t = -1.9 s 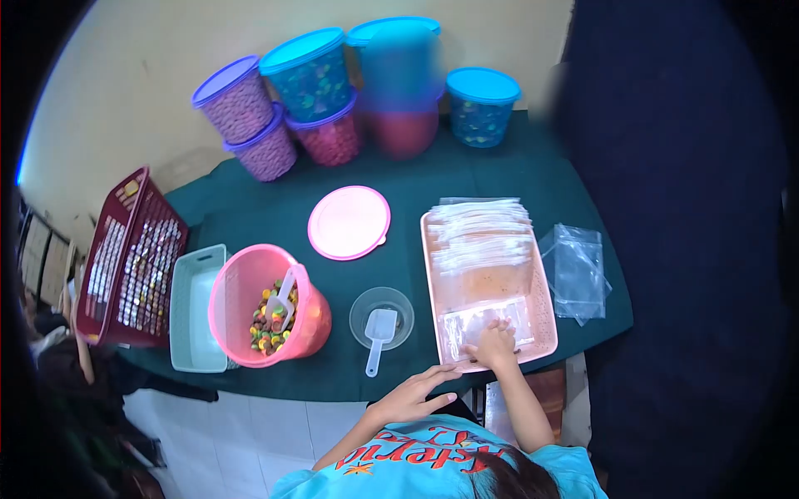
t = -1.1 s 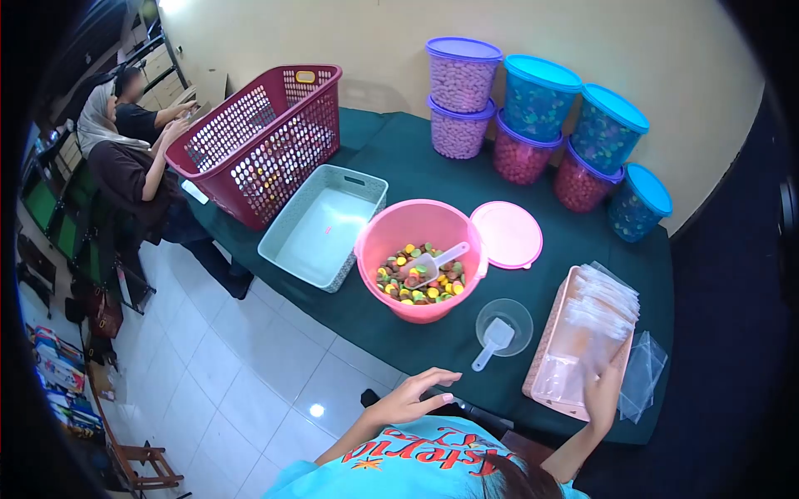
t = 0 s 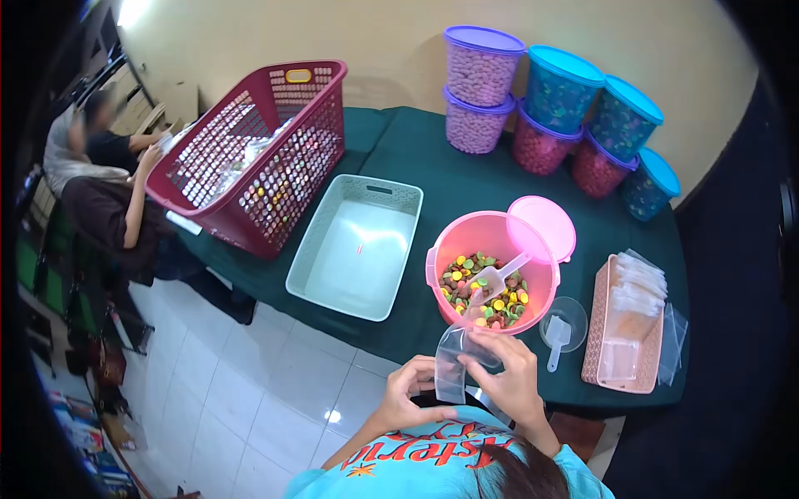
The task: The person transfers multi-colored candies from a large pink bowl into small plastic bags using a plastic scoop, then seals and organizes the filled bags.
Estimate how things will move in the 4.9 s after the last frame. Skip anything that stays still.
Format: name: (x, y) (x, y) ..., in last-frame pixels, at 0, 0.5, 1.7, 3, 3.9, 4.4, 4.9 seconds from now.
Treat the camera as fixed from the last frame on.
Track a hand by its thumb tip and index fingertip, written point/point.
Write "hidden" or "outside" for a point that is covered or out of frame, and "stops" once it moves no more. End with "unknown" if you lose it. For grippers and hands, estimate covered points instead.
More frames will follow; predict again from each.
clear plastic zip bag: (457, 357) (472, 337) (403, 259) (437, 293) (437, 297) (439, 284) (447, 302)
left hand: (454, 409)/(448, 368) (472, 383)/(468, 367) (387, 294)/(385, 294) (452, 334)/(444, 334) (386, 285)/(387, 281) (430, 311)/(435, 265) (443, 330)/(452, 271)
right hand: (464, 363)/(473, 338) (485, 336)/(492, 311) (387, 296)/(397, 276) (469, 306)/(467, 292) (485, 301)/(480, 291) (465, 295)/(461, 282) (471, 307)/(460, 291)

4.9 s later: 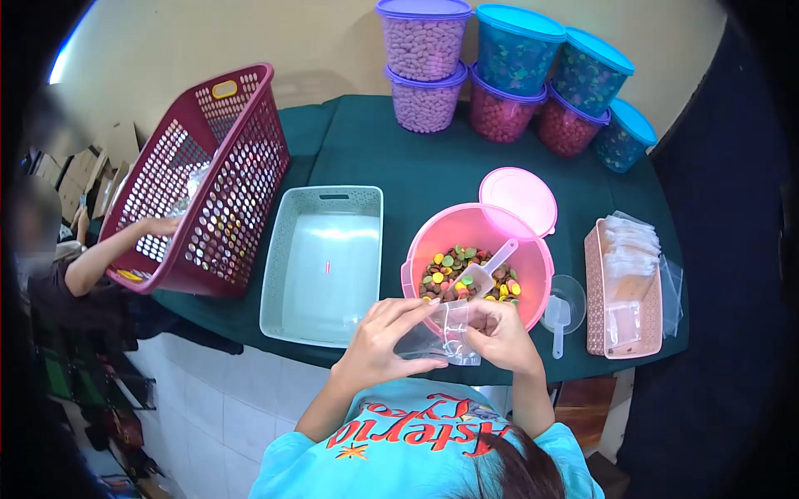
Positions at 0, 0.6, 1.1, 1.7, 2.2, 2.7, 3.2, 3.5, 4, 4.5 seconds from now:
clear plastic zip bag: (437, 333) (406, 359) (405, 364) (397, 331) (397, 345) (400, 346) (409, 333) (394, 321) (373, 333) (396, 367)
translucent plastic candy scoop: (479, 277) (479, 277) (477, 285) (478, 303) (465, 294) (459, 274) (435, 297) (476, 260) (468, 260) (439, 268)
left hand: (439, 364)/(435, 302) (446, 383)/(401, 324) (418, 399)/(409, 330) (380, 361)/(424, 299) (381, 386)/(411, 313) (433, 369)/(387, 310) (438, 362)/(405, 287) (414, 353)/(399, 279) (384, 358)/(383, 287) (417, 393)/(404, 328)
right hand: (465, 330)/(448, 316) (462, 285)/(446, 294) (493, 282)/(489, 268) (495, 305)/(495, 301) (487, 283)/(495, 289) (487, 248)/(498, 249) (483, 297)/(490, 289) (517, 270)/(521, 252) (487, 269)/(487, 248) (454, 261)/(452, 259)

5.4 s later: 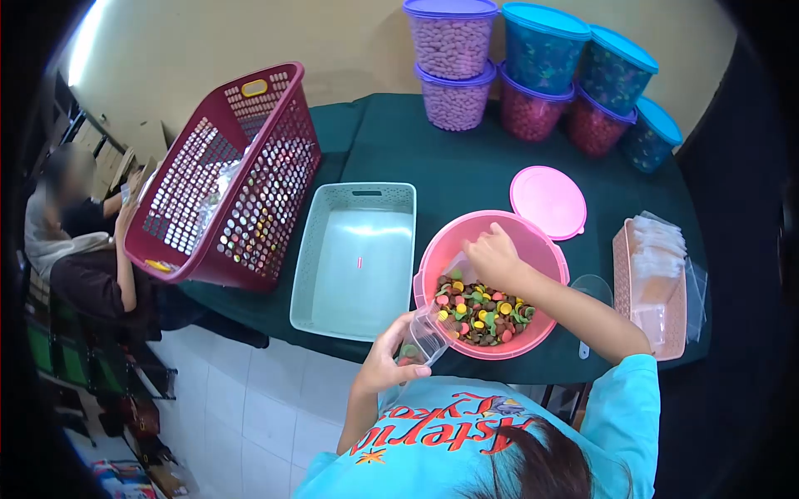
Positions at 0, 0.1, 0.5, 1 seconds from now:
clear plastic zip bag: (419, 343) (415, 337) (408, 330) (413, 336)
translucent plastic candy scoop: (459, 268) (458, 270) (467, 294) (495, 304)
left hand: (430, 373)/(425, 311) (426, 366)/(424, 306) (413, 361)/(423, 301) (428, 361)/(423, 306)
right hand: (478, 269)/(476, 258) (476, 273)/(476, 262) (490, 294)/(476, 284) (509, 291)/(502, 290)

